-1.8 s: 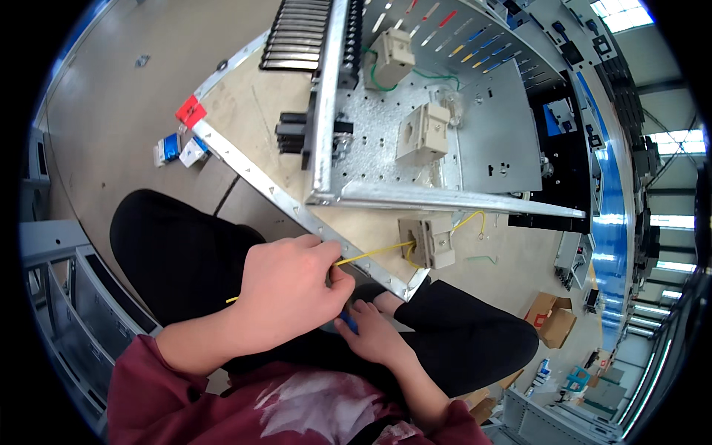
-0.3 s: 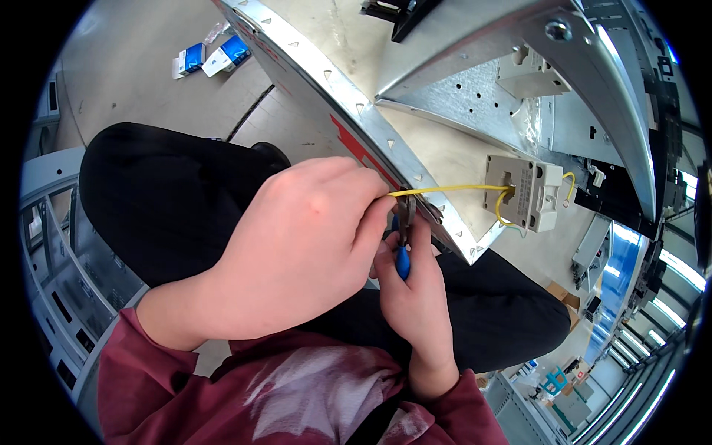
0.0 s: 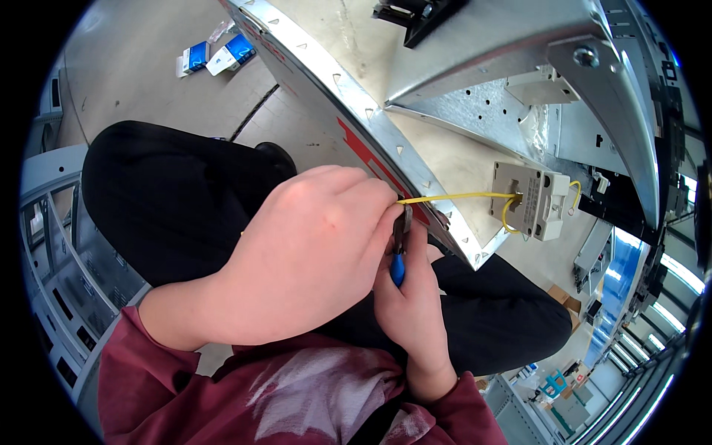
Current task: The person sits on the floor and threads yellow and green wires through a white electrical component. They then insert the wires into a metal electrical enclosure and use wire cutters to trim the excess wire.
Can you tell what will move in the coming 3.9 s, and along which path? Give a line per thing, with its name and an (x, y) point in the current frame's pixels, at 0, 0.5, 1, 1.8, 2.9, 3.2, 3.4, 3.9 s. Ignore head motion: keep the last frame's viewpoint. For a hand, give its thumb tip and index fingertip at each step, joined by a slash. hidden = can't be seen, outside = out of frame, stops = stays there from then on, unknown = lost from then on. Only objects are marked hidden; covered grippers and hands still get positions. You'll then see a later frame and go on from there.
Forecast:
yellow wire: (456, 197) (458, 197) (459, 195) (458, 207) (463, 205) (475, 210) (480, 213) (476, 245)
blue-handled wire cutters: (398, 247) (395, 246) (396, 242) (407, 282) (394, 227) (393, 244) (393, 254) (415, 307)
left hand: (387, 215)/(386, 206) (380, 214)/(377, 209) (374, 215)/(375, 208) (361, 215)/(364, 208) (390, 235)/(368, 212) (430, 228)/(420, 192) (431, 227)/(408, 229) (452, 280)/(431, 293)
right hand: (372, 254)/(398, 216) (368, 250)/(393, 221) (365, 247)/(383, 222) (377, 317)/(378, 280) (374, 227)/(385, 188) (368, 226)/(391, 188) (372, 246)/(392, 205) (404, 320)/(396, 281)

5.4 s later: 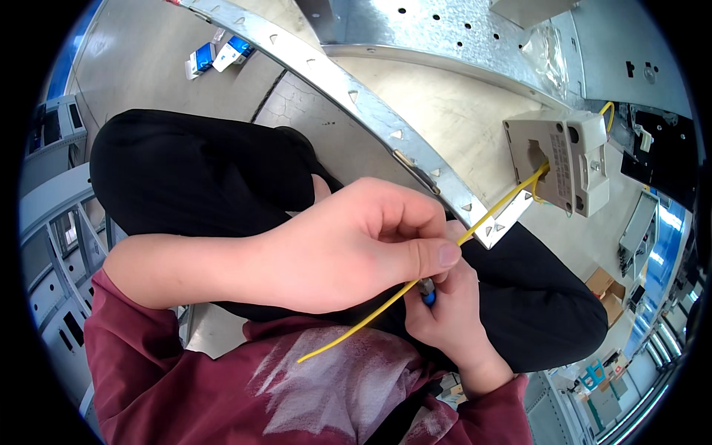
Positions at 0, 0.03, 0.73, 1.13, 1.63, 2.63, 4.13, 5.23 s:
yellow wire: (489, 212) (489, 212) (500, 198) (499, 197) (499, 193) (501, 193) (494, 205) (499, 210)
blue-handled wire cutters: (427, 291) (426, 292) (425, 284) (416, 281) (408, 285) (388, 302) (378, 293) (383, 250)
stripped yellow insulation sleeve: hidden hidden hidden hidden (318, 320) (298, 322) (364, 291) (341, 239)
left hand: (455, 253)/(442, 279) (456, 252)/(442, 279) (464, 227)/(442, 273) (461, 226)/(433, 274) (465, 219)/(437, 262) (462, 220)/(443, 265) (360, 322)/(353, 318) (341, 262)/(340, 234)
right hand: (407, 287)/(409, 263) (408, 284)/(411, 260) (395, 282)/(402, 262) (387, 281)/(395, 265) (393, 286)/(396, 275) (370, 295)/(365, 263) (356, 283)/(366, 242) (394, 256)/(399, 244)

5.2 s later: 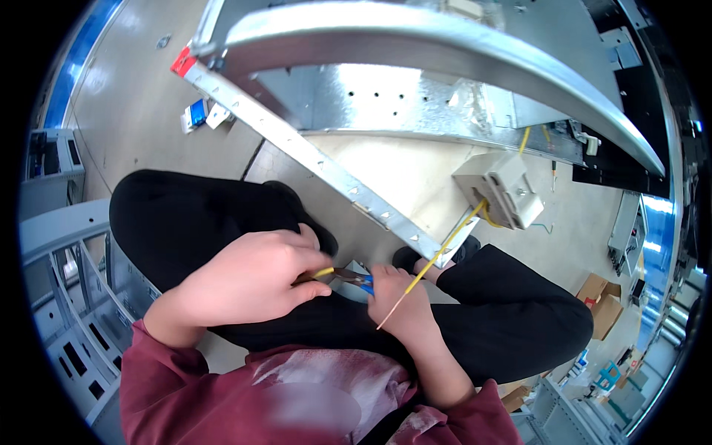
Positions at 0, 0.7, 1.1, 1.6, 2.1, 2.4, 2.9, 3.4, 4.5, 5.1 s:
white current transformer block: (500, 189) (500, 189) (500, 189) (500, 189) (470, 212) (421, 198) (433, 170) (455, 194) (420, 232) (425, 231)
yellow wire: (451, 238) (428, 220) (445, 211) (445, 223) (446, 269) (452, 234) (484, 201) (507, 219) (490, 220) (506, 209)
blue-handled wire cutters: (356, 279) (365, 250) (376, 251) (376, 251) (376, 251) (376, 251) (376, 251) (376, 251) (376, 251) hidden
needle-nose pliers with blue and grey handles: hidden (532, 257) (532, 257) (495, 242) (465, 237) (453, 215) (496, 227) (573, 297) (564, 226) (498, 118)
left hand: (324, 291)/(321, 270) (363, 284)/(399, 280) (384, 254)/(420, 257) (381, 228)/(446, 245) (442, 234)/(477, 196) (418, 214)/(417, 175) (438, 195)/(437, 125) (450, 227)/(493, 204) (412, 258)/(491, 194) (422, 254)/(509, 176)
right hand: (376, 289)/(379, 278) (363, 258)/(370, 245) (391, 247)/(393, 238) (443, 206)/(445, 192) (433, 202)/(436, 195) (415, 199)/(427, 189) (479, 227)/(474, 224) (486, 237)/(486, 238) (538, 222)/(540, 207) (515, 175)/(533, 162)

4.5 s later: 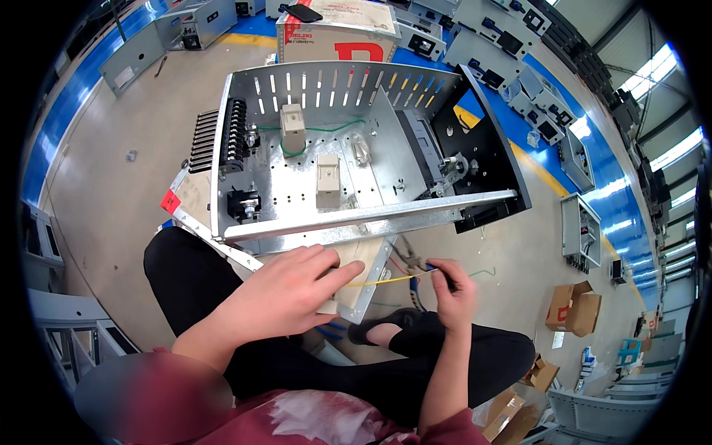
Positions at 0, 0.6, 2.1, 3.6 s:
white current transformer block: (327, 298) (325, 293) (348, 316) (352, 300)
yellow wire: (373, 283) (376, 273) (423, 323) (371, 303)
needle-nose pliers with blue and grey handles: (415, 270) (366, 220) stops
left hand: (332, 316)/(360, 268) (335, 311)/(362, 256) (359, 342)/(391, 289) (312, 308)/(327, 292)
right hand: (434, 273)/(431, 262) (401, 248)/(414, 233) (363, 324)/(394, 321) (371, 308)/(380, 298)

